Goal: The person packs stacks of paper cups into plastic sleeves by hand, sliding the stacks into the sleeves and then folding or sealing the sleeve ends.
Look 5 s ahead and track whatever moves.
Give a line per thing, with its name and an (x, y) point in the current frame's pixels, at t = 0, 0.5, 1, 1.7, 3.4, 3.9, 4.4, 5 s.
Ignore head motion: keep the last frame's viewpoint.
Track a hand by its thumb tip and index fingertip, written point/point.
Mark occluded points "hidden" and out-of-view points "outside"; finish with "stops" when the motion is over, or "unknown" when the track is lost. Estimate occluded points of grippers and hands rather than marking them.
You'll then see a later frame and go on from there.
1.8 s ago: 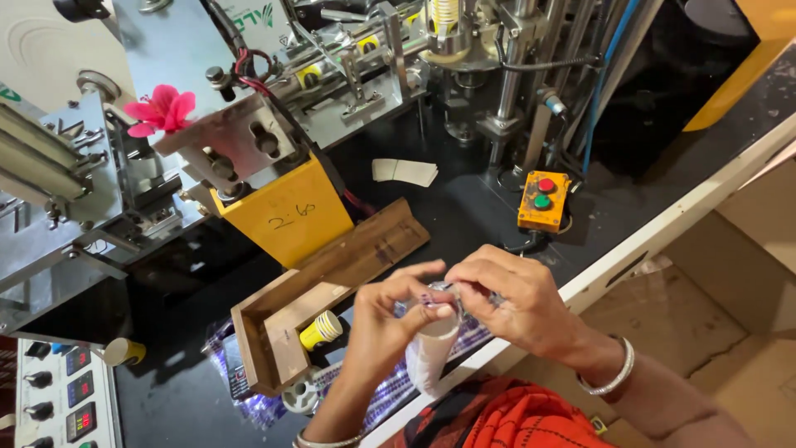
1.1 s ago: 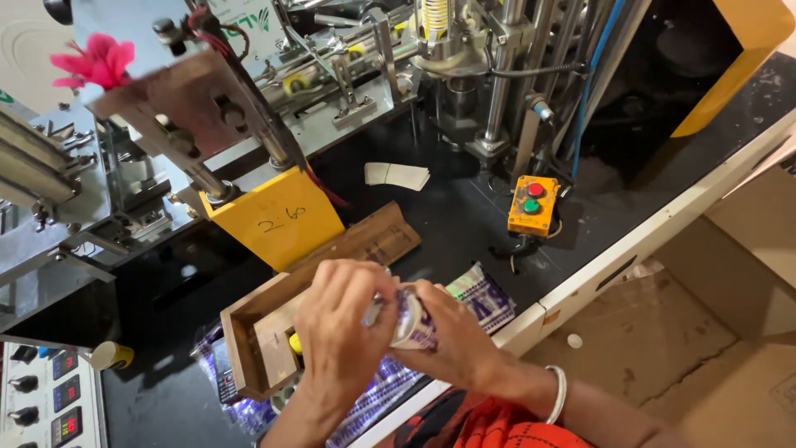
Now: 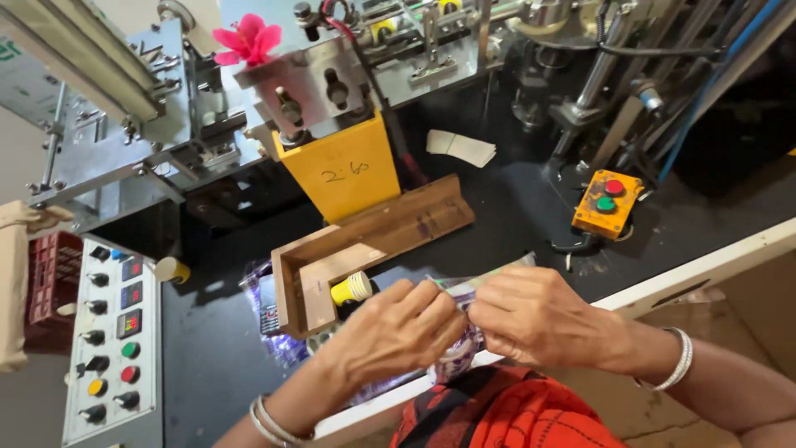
cup stack wrapped in purple-printed plastic: (459, 348) (460, 302) (598, 262) hidden hidden hidden hidden hidden
left hand: (441, 330)/(448, 315) (455, 331)/(452, 272) (484, 327)/(480, 268) (406, 346)/(407, 334) unknown
right hand: (482, 336)/(488, 319) (498, 277)/(492, 286) (573, 282)/(605, 234) (466, 262)/(469, 248) (490, 316)/(489, 305) unknown

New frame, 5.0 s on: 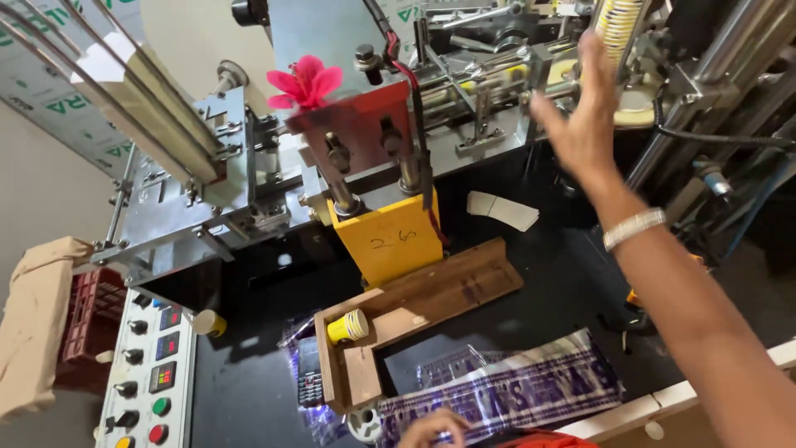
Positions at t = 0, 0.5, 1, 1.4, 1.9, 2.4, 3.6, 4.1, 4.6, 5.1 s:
long stack of yellow paper cups: (618, 22) (615, 15) (525, 160) (480, 231) (427, 282) (385, 289) stops
clear purple-printed plastic sleeve: hidden hidden hidden hidden hidden hidden (472, 370) (471, 386) (473, 372) (476, 379)
short stack of yellow paper cups: (347, 327) (347, 327) (347, 327) (347, 327) (347, 327) (326, 297) (330, 309) stops
left hand: (458, 443)/(455, 443) (415, 413)/(414, 406) (443, 422)/(443, 404) (445, 412)/(444, 385) (421, 390)/(421, 374) (428, 297)/(441, 267) (465, 390)/(462, 347) (499, 360)/(492, 353) (492, 365)/(484, 355) (468, 365)/(466, 361)
right hand: (540, 98)/(598, 37) outside unknown

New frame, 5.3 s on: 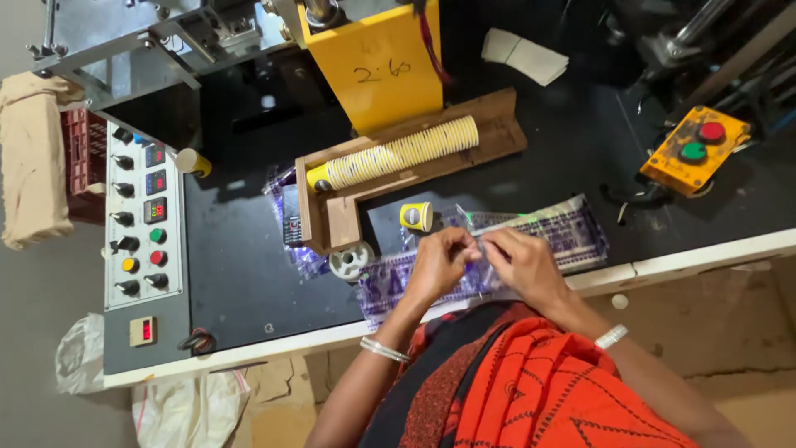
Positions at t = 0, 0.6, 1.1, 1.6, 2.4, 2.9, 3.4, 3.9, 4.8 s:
long stack of yellow paper cups: (396, 154) (396, 154) (396, 154) (406, 174) (486, 245) (482, 257) (541, 250) outside (756, 376)
clear purple-printed plastic sleeve: (483, 255) (458, 258) (430, 218) (407, 224) (386, 188) (449, 166) (503, 231) (595, 121) (591, 285)
short stack of yellow paper cups: (325, 177) (325, 177) (325, 177) (325, 174) (438, 126) (459, 124) (535, 160) outside hidden
left hand: (471, 245)/(470, 242) (450, 242)/(448, 244) (353, 178)/(353, 178) (347, 179)/(339, 185) (364, 104)/(350, 101) (442, 172)/(455, 167) (487, 282)/(485, 283) (671, 270)/(656, 261) (539, 226)/(538, 250)
right hand: (486, 242)/(485, 234) (467, 221)/(468, 217) (510, 197)/(508, 194) (461, 183)/(467, 175) (469, 165)/(422, 159) (476, 157)/(462, 156) (544, 324)/(541, 320) (615, 286)/(592, 253) (652, 233)/(637, 224)

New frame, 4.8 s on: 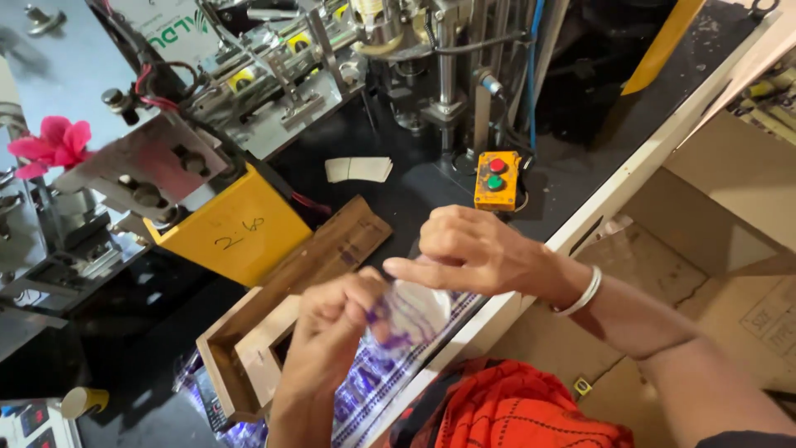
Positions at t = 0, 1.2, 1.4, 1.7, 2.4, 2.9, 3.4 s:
long stack of yellow paper cups: (408, 321) (479, 187) (368, 256) (392, 342) (392, 339) (374, 344) (346, 309)
clear purple-printed plastic sleeve: (408, 321) (480, 186) (368, 256) (392, 343) (391, 339) (372, 345) (343, 310)
left hand: (340, 304)/(363, 318) (313, 189)/(347, 214) (312, 214)/(345, 240) (403, 282)/(401, 268) (375, 277)/(370, 281) (366, 303)/(350, 302) (324, 267)/(308, 264)
right hand: (421, 269)/(398, 271) (400, 162)/(392, 157) (410, 190)/(390, 185) (385, 264)/(374, 260) (392, 274)/(386, 267) (390, 303)/(382, 293) (339, 337)/(337, 268)

